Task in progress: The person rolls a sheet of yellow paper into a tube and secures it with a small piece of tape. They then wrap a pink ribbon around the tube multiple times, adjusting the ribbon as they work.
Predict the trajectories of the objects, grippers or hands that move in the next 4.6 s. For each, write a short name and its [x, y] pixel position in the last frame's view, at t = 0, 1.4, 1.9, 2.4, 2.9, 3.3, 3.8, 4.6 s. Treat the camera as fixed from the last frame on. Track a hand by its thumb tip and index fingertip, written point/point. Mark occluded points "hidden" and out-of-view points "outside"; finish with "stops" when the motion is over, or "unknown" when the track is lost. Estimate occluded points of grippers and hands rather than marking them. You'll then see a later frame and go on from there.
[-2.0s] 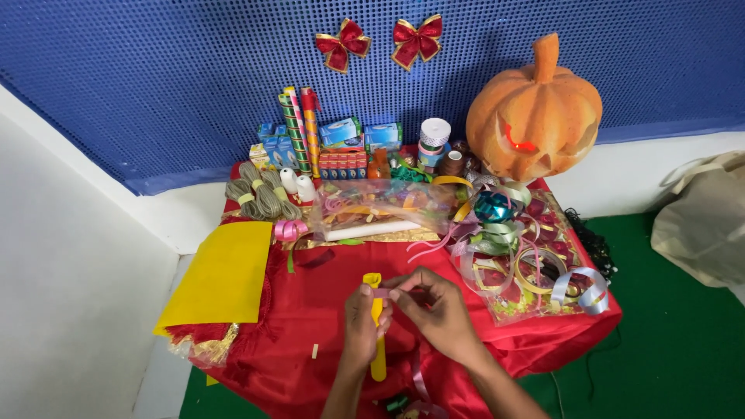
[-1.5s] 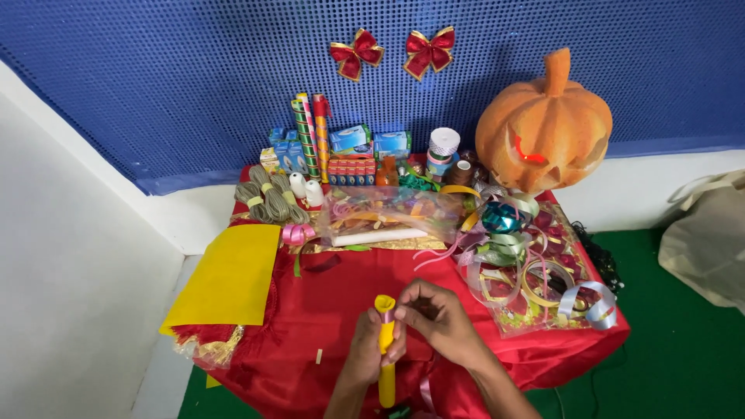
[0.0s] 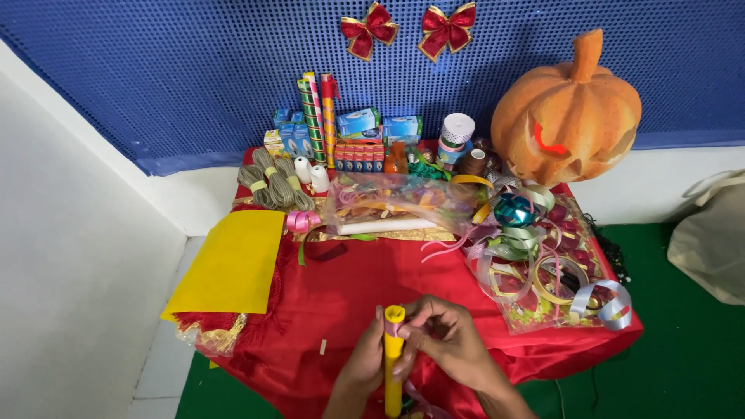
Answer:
yellow paper tube: [393, 360] [394, 367] [397, 345] [392, 348] [394, 374] [394, 375] [392, 352] [394, 373]
pink ribbon: [399, 331] [400, 337] [405, 331] [398, 351] [398, 348] [390, 347] [394, 334] [392, 352]
left hand: [380, 309]/[407, 360] [369, 316]/[394, 364] [372, 318]/[406, 324] [367, 309]/[390, 332] [368, 323]/[392, 376] [367, 322]/[388, 380] [362, 324]/[403, 312] [350, 334]/[401, 358]
right hand: [401, 331]/[412, 331] [408, 337]/[420, 341] [400, 329]/[410, 336] [395, 366]/[413, 373] [411, 341]/[429, 347] [394, 341]/[415, 346] [396, 336]/[411, 349] [398, 352]/[419, 360]

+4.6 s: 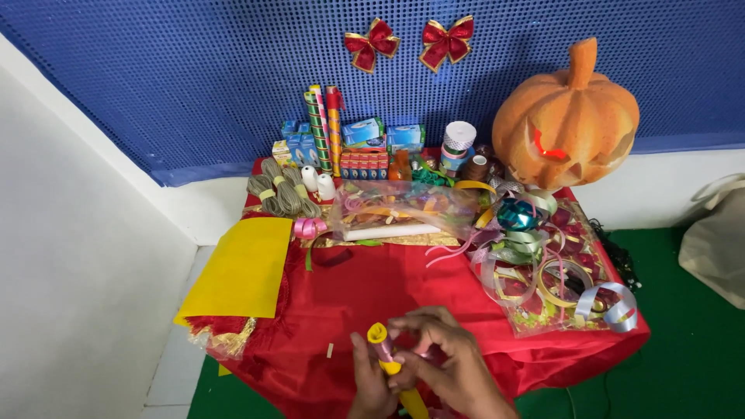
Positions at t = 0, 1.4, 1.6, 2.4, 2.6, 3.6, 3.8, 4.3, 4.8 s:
left hand: [353, 338]/[404, 362] [370, 351]/[401, 363] [369, 356]/[401, 364] [372, 345]/[397, 351] [373, 339]/[396, 364] [374, 347]/[395, 401] [376, 342]/[409, 380] [368, 329]/[402, 359] [370, 328]/[401, 360]
right hand: [400, 353]/[420, 360] [398, 370]/[415, 379] [407, 361]/[427, 367] [398, 348]/[423, 356] [399, 358]/[411, 366] [404, 360]/[422, 358] [400, 362]/[423, 359] [395, 348]/[414, 356] [394, 376]/[426, 379]

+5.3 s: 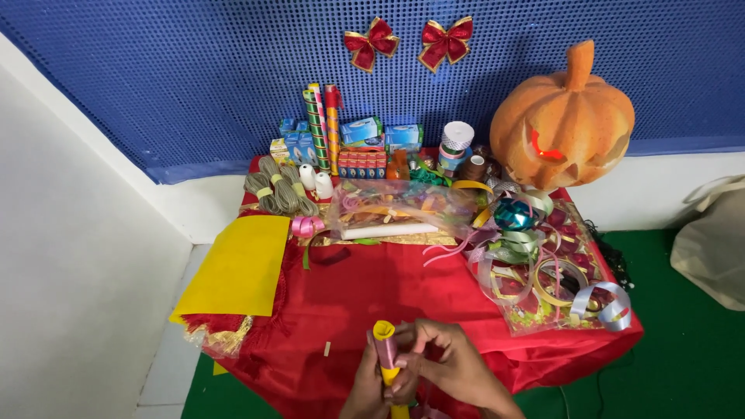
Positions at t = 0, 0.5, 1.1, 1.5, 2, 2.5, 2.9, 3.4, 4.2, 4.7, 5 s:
yellow paper tube: [391, 374] [390, 360] [392, 355] [390, 362] [392, 369] [391, 356] [397, 349] [394, 366] [389, 352] [392, 349] [391, 359]
pink ribbon: [391, 355] [388, 340] [387, 352] [388, 351] [389, 348] [391, 335] [392, 337] [395, 348] [388, 338] [387, 341] [387, 345]
left hand: [368, 335]/[397, 383] [367, 334]/[385, 349] [367, 329]/[396, 358] [362, 331]/[398, 361] [362, 328]/[402, 369] [373, 324]/[394, 361] [376, 320]/[404, 351] [364, 333]/[415, 337] [365, 328]/[400, 339] [367, 326]/[402, 347] [363, 324]/[397, 345]
right hand: [397, 359]/[417, 361] [387, 352]/[405, 356] [381, 377]/[410, 385] [397, 368]/[418, 372] [390, 357]/[409, 361] [388, 349]/[402, 351] [376, 376]/[403, 388] [405, 353]/[427, 359] [393, 349]/[410, 359] [376, 378]/[399, 387] [397, 360]/[410, 371]

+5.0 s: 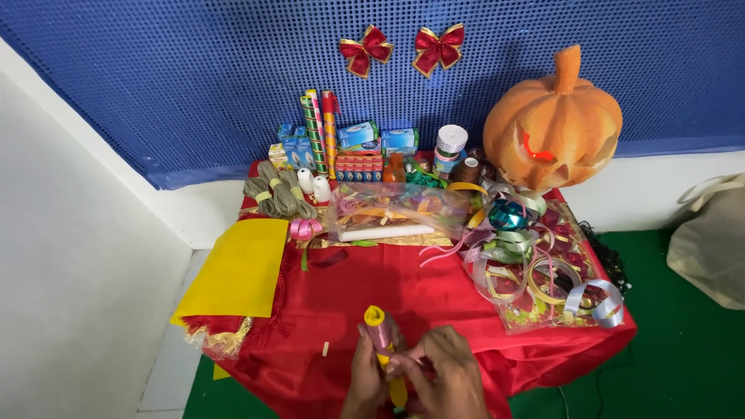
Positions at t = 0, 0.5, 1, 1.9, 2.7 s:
left hand: [360, 324]/[393, 345] [366, 328]/[411, 358] [367, 325]/[396, 342] [366, 335]/[417, 369] [370, 328]/[398, 339]
right hand: [393, 357]/[406, 368] [390, 354]/[407, 360] [390, 348]/[406, 352] [396, 355]/[408, 363] [383, 367]/[401, 378]

